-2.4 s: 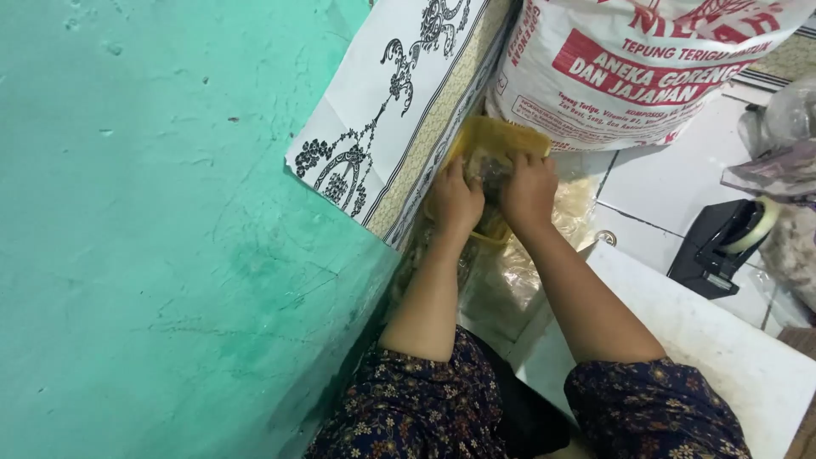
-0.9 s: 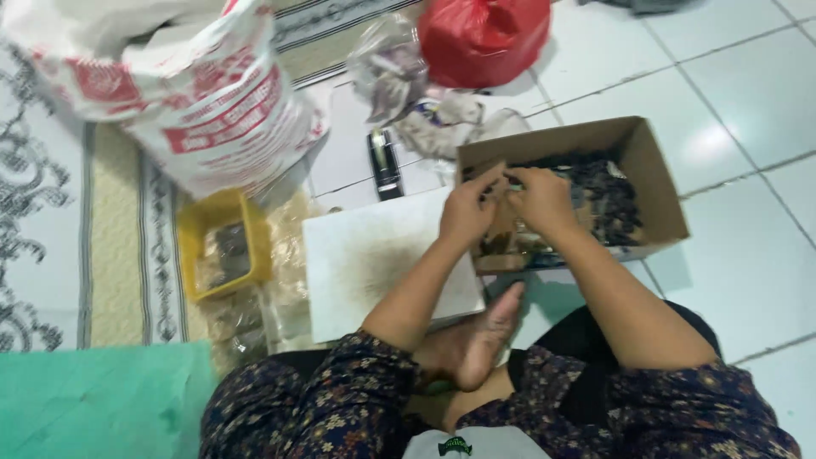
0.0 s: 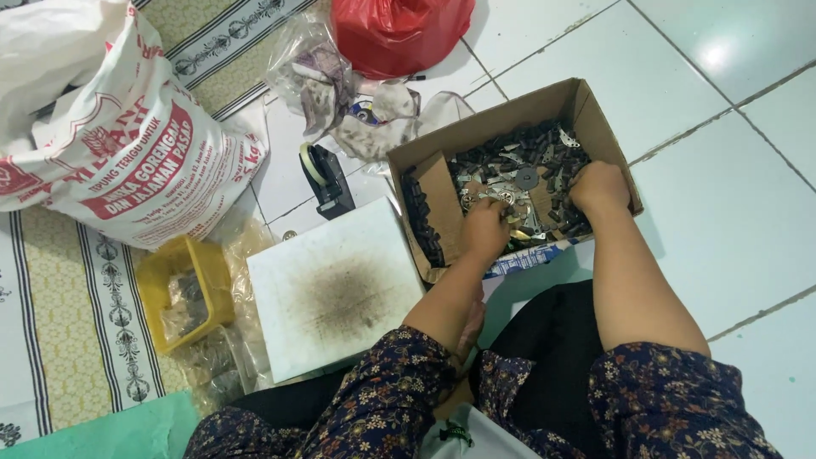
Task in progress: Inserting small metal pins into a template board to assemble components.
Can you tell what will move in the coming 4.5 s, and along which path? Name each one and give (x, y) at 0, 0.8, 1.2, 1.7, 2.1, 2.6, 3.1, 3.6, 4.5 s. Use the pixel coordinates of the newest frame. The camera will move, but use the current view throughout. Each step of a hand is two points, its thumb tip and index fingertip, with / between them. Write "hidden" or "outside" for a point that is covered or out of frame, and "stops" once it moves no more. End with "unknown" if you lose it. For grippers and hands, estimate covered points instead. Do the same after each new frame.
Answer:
small black cylindrical part: hidden hidden (496, 199) (501, 197) (475, 201) (405, 261) (388, 309) (388, 330) (308, 317)
left hand: (504, 221)/(506, 208) (500, 219)/(505, 203) (498, 215)/(497, 201) (496, 213)/(495, 202) (481, 205)/(466, 192) (411, 260)/(408, 249) (395, 304)/(395, 295) (389, 325)/(388, 314) (316, 310)/(317, 299)
right hand: (580, 188)/(578, 186) (564, 176)/(566, 187) (510, 202)/(508, 196) (504, 202)/(507, 197) (499, 181)/(501, 173) (416, 250)/(416, 241) (401, 303)/(395, 297) (399, 323)/(398, 313) (322, 320)/(326, 300)

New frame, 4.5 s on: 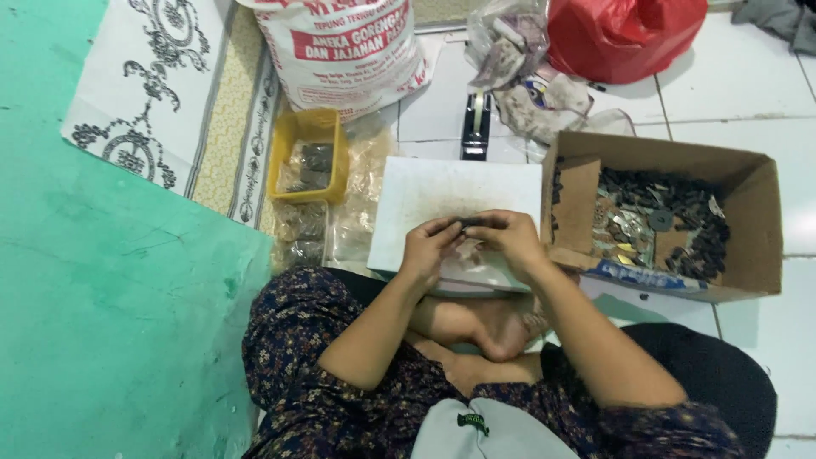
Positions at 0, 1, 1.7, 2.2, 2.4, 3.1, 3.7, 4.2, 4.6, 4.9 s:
small black cylindrical part: (463, 224) (387, 210) (405, 209) stops
small black cylindrical part: hidden hidden hidden hidden hidden hidden (657, 207) (642, 213) (613, 214) (555, 236)
left hand: (459, 226)/(456, 220) (370, 185)/(369, 167) (446, 185)/(450, 168) (658, 236)/(670, 222) (648, 239)/(659, 227) (647, 204)/(655, 193) (657, 206)/(649, 203) (644, 213)/(639, 210) (611, 213)/(604, 209) (551, 236)/(551, 231)
right hand: (469, 235)/(474, 222) (383, 211)/(388, 203) (484, 217)/(482, 204) (686, 244)/(693, 237) (673, 249)/(675, 241) (667, 241)/(665, 244) (663, 221)/(670, 214) (650, 215)/(645, 215) (643, 207)/(642, 204) (567, 234)/(572, 226)

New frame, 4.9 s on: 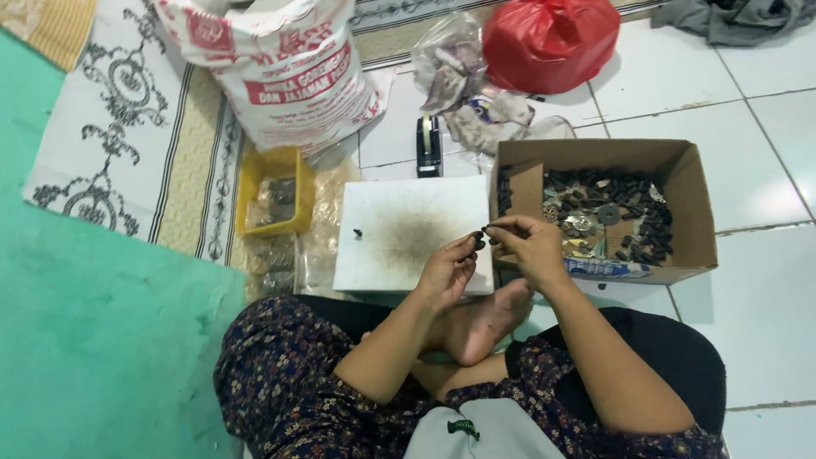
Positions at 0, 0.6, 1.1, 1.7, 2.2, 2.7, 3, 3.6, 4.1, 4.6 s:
small black cylindrical part: (481, 237) (459, 250) (458, 256) (464, 261) (463, 260) (467, 261) (463, 260) (442, 256) (362, 234) (329, 224)
left hand: (475, 238)/(478, 233) (452, 251)/(455, 246) (451, 258)/(453, 253) (457, 264)/(459, 260) (458, 263)/(459, 259) (455, 259)/(459, 260) (453, 257)/(456, 259) (430, 254)/(436, 254) (320, 234)/(317, 228) (330, 246)/(321, 216)
right hand: (490, 234)/(495, 226) (465, 252)/(469, 244) (467, 261)/(466, 252) (467, 265)/(469, 256) (466, 264)/(469, 255) (469, 260)/(468, 256) (463, 261)/(464, 255) (441, 254)/(440, 250) (363, 239)/(366, 229) (331, 224)/(330, 220)

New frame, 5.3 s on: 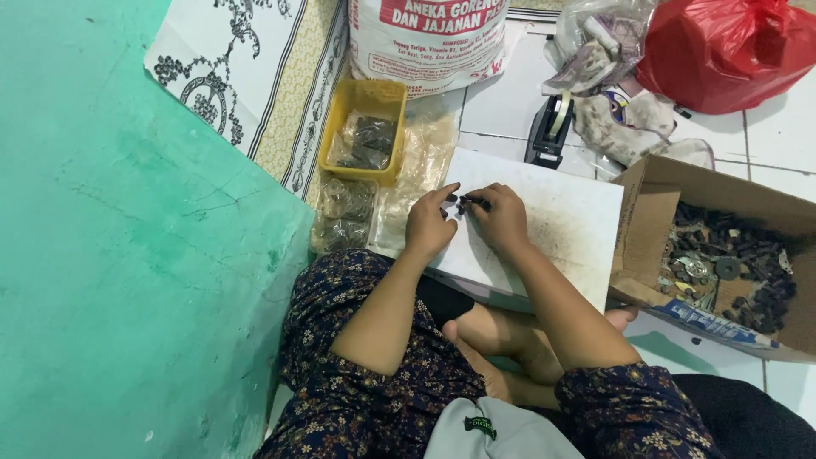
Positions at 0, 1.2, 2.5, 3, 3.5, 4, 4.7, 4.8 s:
small black cylindrical part: hidden hidden (731, 248) (709, 275) (679, 281) (633, 281) (621, 291) (622, 295)
left hand: (451, 223)/(458, 187) (690, 268)/(702, 262) (720, 255)/(716, 245) (705, 284)/(695, 270) (682, 289)/(672, 277) (633, 285)/(628, 276) (617, 291)/(610, 283) (619, 295)/(612, 285)
right hand: (473, 206)/(470, 198) (756, 282)/(758, 273) (761, 254)/(759, 249) (732, 284)/(733, 276) (720, 283)/(714, 282) (667, 293)/(674, 285) (639, 307)/(639, 293) (639, 305)/(638, 294)

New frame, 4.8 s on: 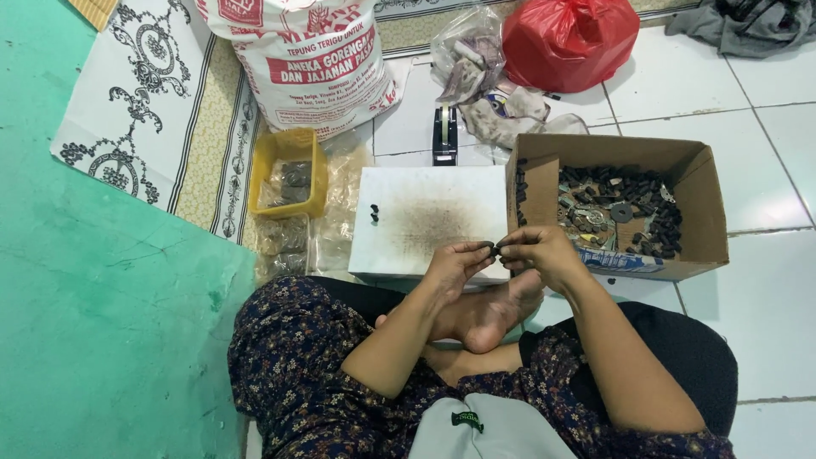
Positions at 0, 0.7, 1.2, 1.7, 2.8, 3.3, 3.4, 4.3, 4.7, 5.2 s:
small black cylindrical part: (495, 250) (489, 255) (418, 223) (360, 198) hidden (366, 198) stops
left hand: (489, 250)/(487, 245) (483, 257)/(480, 252) (412, 227)/(413, 221) (336, 197)/(339, 187) (344, 179)/(339, 166) (557, 202)/(559, 194) (566, 211)/(573, 203) (572, 194)/(572, 189) (566, 178)/(564, 174) (564, 172)/(566, 165)
right hand: (504, 254)/(503, 245) (494, 259)/(496, 250) (416, 228)/(421, 219) (359, 198)/(360, 192) (405, 197)/(400, 187) (620, 202)/(621, 194) (629, 213)/(631, 205) (604, 202)/(599, 193) (587, 215)/(581, 213) (580, 224)/(580, 219)

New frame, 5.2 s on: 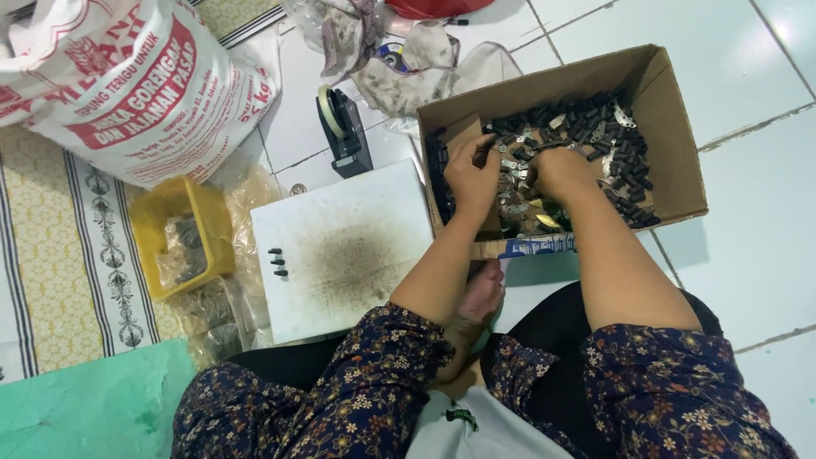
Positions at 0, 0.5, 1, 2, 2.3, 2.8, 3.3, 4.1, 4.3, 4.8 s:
small black cylindrical part: (493, 143) (465, 208) (419, 261) (403, 276) (405, 280) (411, 286) (409, 285) (256, 270) (236, 260) (232, 256)
left hand: (491, 147)/(492, 138) (479, 218)/(464, 199) (418, 271)/(412, 254) (404, 285)/(398, 269) (406, 286)/(400, 274) (408, 288)/(402, 277) (406, 290)/(399, 277) (205, 282)/(203, 273) (216, 266)/(218, 256) (210, 262)/(220, 250)
right hand: (535, 191)/(534, 183) (529, 175)/(541, 162) (424, 269)/(427, 245) (415, 283)/(414, 271) (413, 287)/(411, 276) (410, 289)/(414, 281) (411, 288)/(414, 276) (263, 276)/(261, 264) (244, 260)/(240, 253) (245, 256)/(238, 249)

